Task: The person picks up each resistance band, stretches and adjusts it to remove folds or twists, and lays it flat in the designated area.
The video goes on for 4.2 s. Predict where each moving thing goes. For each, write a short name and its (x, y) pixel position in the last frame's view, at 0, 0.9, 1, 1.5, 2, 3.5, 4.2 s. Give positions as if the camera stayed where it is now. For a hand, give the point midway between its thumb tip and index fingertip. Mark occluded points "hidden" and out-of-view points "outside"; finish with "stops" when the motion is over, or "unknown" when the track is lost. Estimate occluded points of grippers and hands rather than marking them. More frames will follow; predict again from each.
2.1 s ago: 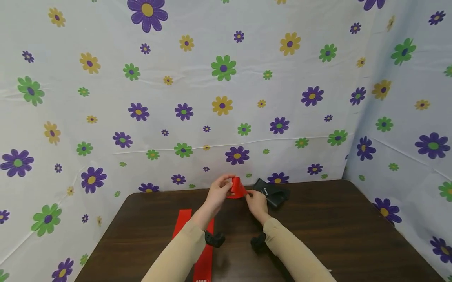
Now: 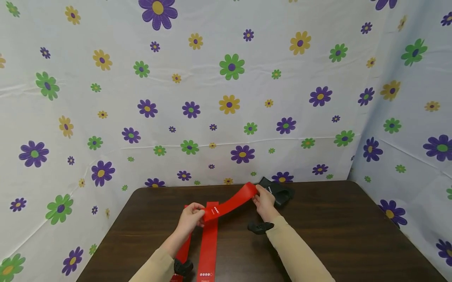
red resistance band: (232, 204) (242, 214) (243, 214) (243, 215) (244, 213) (239, 226) (235, 233)
left hand: (203, 212) (216, 226) (217, 228) (219, 237) (220, 243) (232, 281) outside
right hand: (257, 187) (263, 190) (265, 190) (266, 189) (264, 184) (245, 189) (236, 197)

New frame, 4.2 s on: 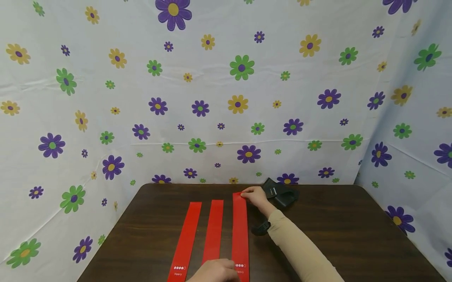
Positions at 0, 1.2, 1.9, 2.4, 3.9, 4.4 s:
red resistance band: (240, 231) (240, 237) (241, 236) (240, 236) (249, 246) (249, 246)
left hand: outside outside outside outside (246, 262) (253, 216)
right hand: (241, 196) (241, 199) (241, 201) (241, 202) (264, 195) (285, 193)

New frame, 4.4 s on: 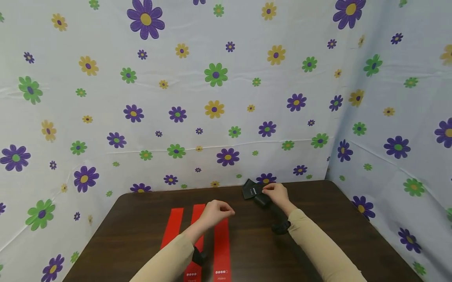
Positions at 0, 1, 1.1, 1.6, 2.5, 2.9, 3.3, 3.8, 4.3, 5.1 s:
left hand: (233, 216) (239, 196) (239, 196) (240, 198) (241, 199) (241, 199) (239, 199) (238, 201) (241, 206) (236, 204)
right hand: (264, 192) (272, 192) (272, 192) (270, 191) (267, 191) (263, 190) (258, 193) stops

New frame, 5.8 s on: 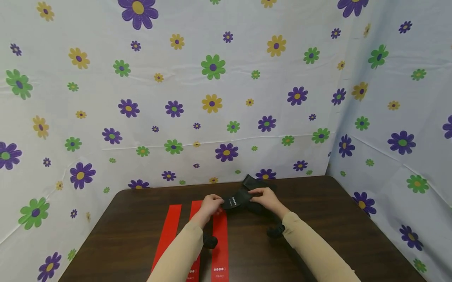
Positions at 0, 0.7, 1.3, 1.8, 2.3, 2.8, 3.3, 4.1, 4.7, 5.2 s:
black resistance band: (243, 198) (244, 200) (241, 202) (237, 198) (236, 195) (233, 195) (232, 192) (238, 197) (243, 204) (243, 207)
left hand: (223, 203) (220, 200) (215, 200) (212, 197) (208, 189) (202, 191) (200, 193) (212, 214) (227, 241) (234, 249)
right hand: (250, 198) (254, 201) (256, 205) (257, 199) (260, 197) (263, 195) (261, 185) (258, 172) (252, 174) (251, 176)

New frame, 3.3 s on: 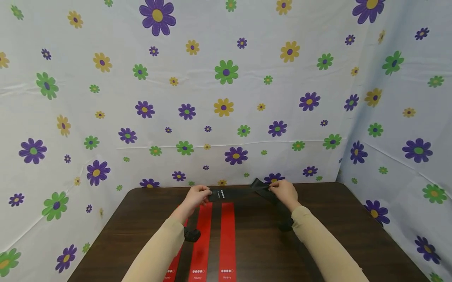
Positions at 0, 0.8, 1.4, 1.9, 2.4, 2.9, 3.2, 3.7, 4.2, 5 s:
black resistance band: (241, 194) (247, 199) (252, 206) (251, 209) (254, 216) (255, 224) (255, 228) (255, 233) stops
left hand: (210, 194) (221, 214) (235, 242) (242, 250) (251, 264) (255, 274) (257, 279) outside outside outside
right hand: (270, 189) (267, 175) (262, 177) (260, 179) (257, 183) (256, 190) (255, 194) (254, 199) (254, 201) (254, 204)

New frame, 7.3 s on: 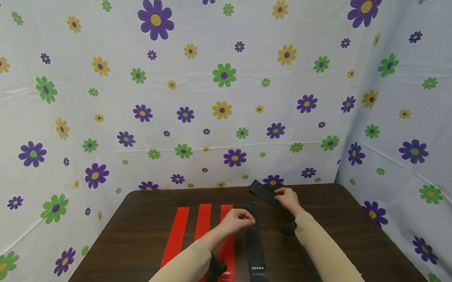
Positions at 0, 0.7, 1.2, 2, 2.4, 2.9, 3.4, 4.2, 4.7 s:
black resistance band: (266, 193) (265, 192) (264, 195) (264, 193) (265, 192) (264, 191) (264, 187) (256, 189) (254, 191)
left hand: (254, 224) (258, 214) (264, 214) (262, 209) (258, 202) (248, 192) (243, 185) (222, 183) (218, 189)
right hand: (276, 196) (277, 202) (273, 208) (272, 204) (279, 200) (281, 203) (285, 195) (288, 190) (286, 190)

